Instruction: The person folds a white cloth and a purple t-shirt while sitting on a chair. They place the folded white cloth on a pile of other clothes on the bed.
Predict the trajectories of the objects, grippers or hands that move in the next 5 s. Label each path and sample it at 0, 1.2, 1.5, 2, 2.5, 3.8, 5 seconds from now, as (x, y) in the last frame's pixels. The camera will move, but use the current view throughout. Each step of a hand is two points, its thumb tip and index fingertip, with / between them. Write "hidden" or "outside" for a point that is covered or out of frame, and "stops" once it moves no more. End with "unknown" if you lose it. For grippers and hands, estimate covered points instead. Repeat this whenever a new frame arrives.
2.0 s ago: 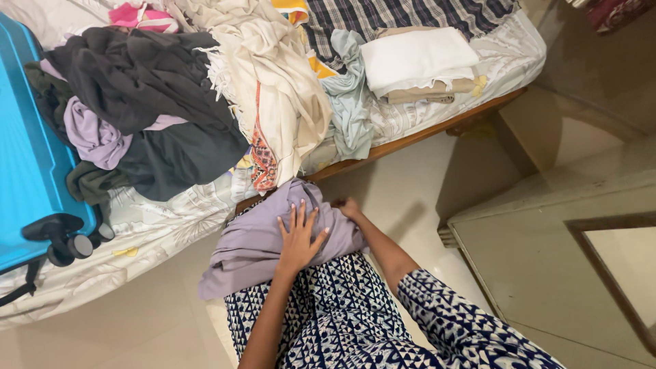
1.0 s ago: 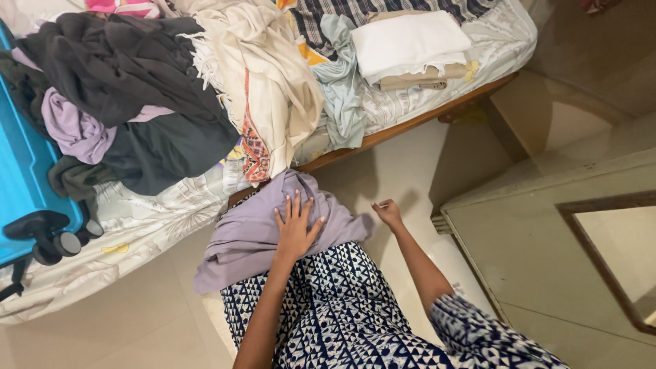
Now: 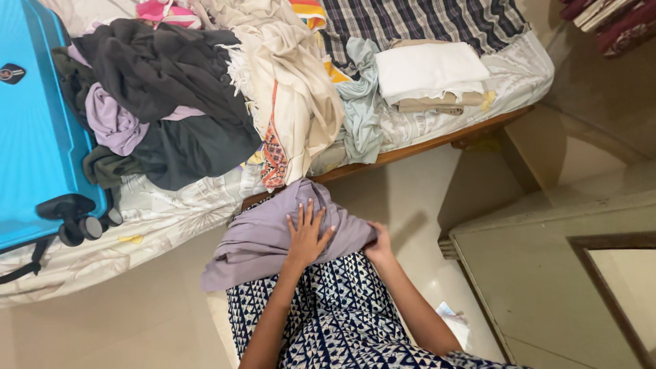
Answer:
purple t-shirt: (285, 235) (295, 223) (287, 226) (286, 227) (281, 234) (282, 234) (271, 226)
left hand: (333, 230)/(322, 209) (352, 237)/(347, 219) (355, 241)/(349, 230) (345, 267)/(338, 261) (321, 266)/(319, 257) (353, 261)/(352, 256) (236, 233)/(230, 214)
right hand: (370, 219)/(362, 219) (341, 213)/(334, 205) (297, 264)/(276, 250) (285, 253)/(277, 248) (307, 208)/(300, 204) (325, 208)/(326, 203) (326, 203)/(320, 192)

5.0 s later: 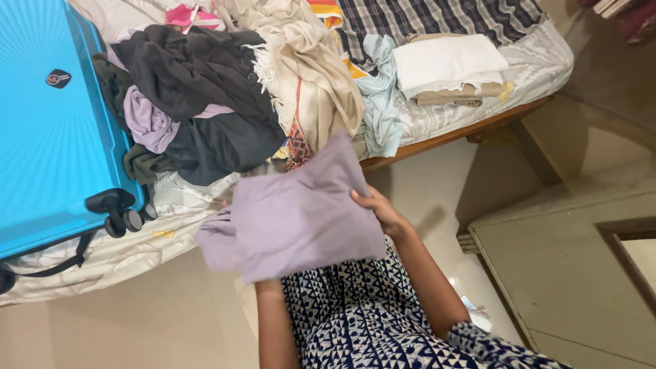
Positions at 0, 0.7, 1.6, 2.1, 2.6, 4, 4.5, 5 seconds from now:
purple t-shirt: (299, 217) (340, 230) (356, 224) (349, 225) (334, 213) (314, 257) (333, 229) (336, 217)
left hand: (267, 224)/(260, 207) (313, 209)/(304, 191) (361, 221)/(347, 198) (348, 218)/(336, 198) (309, 206)/(309, 192) (258, 251)/(274, 237) (261, 243)/(285, 227) (310, 221)/(315, 218)
right hand: (352, 194)/(344, 185) (376, 218)/(371, 208) (381, 210)/(375, 208) (369, 202)/(363, 194) (318, 245)/(304, 206) (342, 241)/(334, 216) (364, 214)/(362, 199) (369, 207)/(364, 203)

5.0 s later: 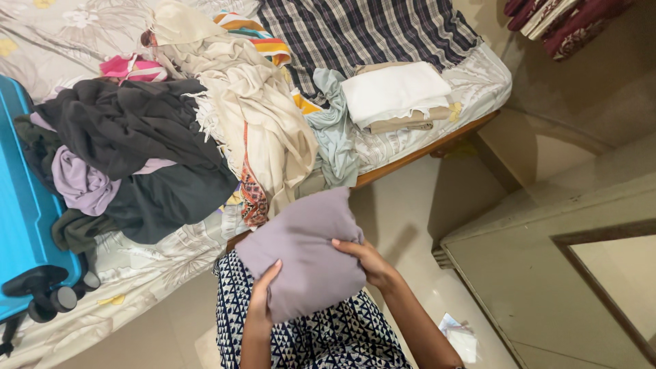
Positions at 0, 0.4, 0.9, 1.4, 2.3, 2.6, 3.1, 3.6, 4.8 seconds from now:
purple t-shirt: (305, 254) (300, 246) (265, 287) (248, 291) (238, 302) (238, 296) (241, 293) (250, 293) (245, 250)
cream fringed shawl with orange border: (258, 123) (258, 123) (258, 123) (258, 123) (221, 110) (237, 112) (239, 118) stops
pale blue cloth: (333, 129) (333, 129) (333, 129) (333, 129) (304, 128) (300, 149) (304, 151) (306, 156) (314, 298)
left hand: (278, 263)/(284, 256) (267, 255)/(276, 245) (229, 304)/(239, 292) (206, 320)/(213, 295) (201, 337)/(205, 312) (198, 331)/(199, 308) (203, 334)/(208, 304) (211, 329)/(213, 303) (214, 286)/(218, 257)
right hand: (337, 242)/(334, 235) (344, 239)/(331, 236) (299, 252)/(293, 249) (320, 184)/(318, 181) (233, 99)/(236, 91) (213, 164)/(223, 134) (277, 158)/(288, 138) (302, 179)/(311, 162) (307, 288)/(295, 268)

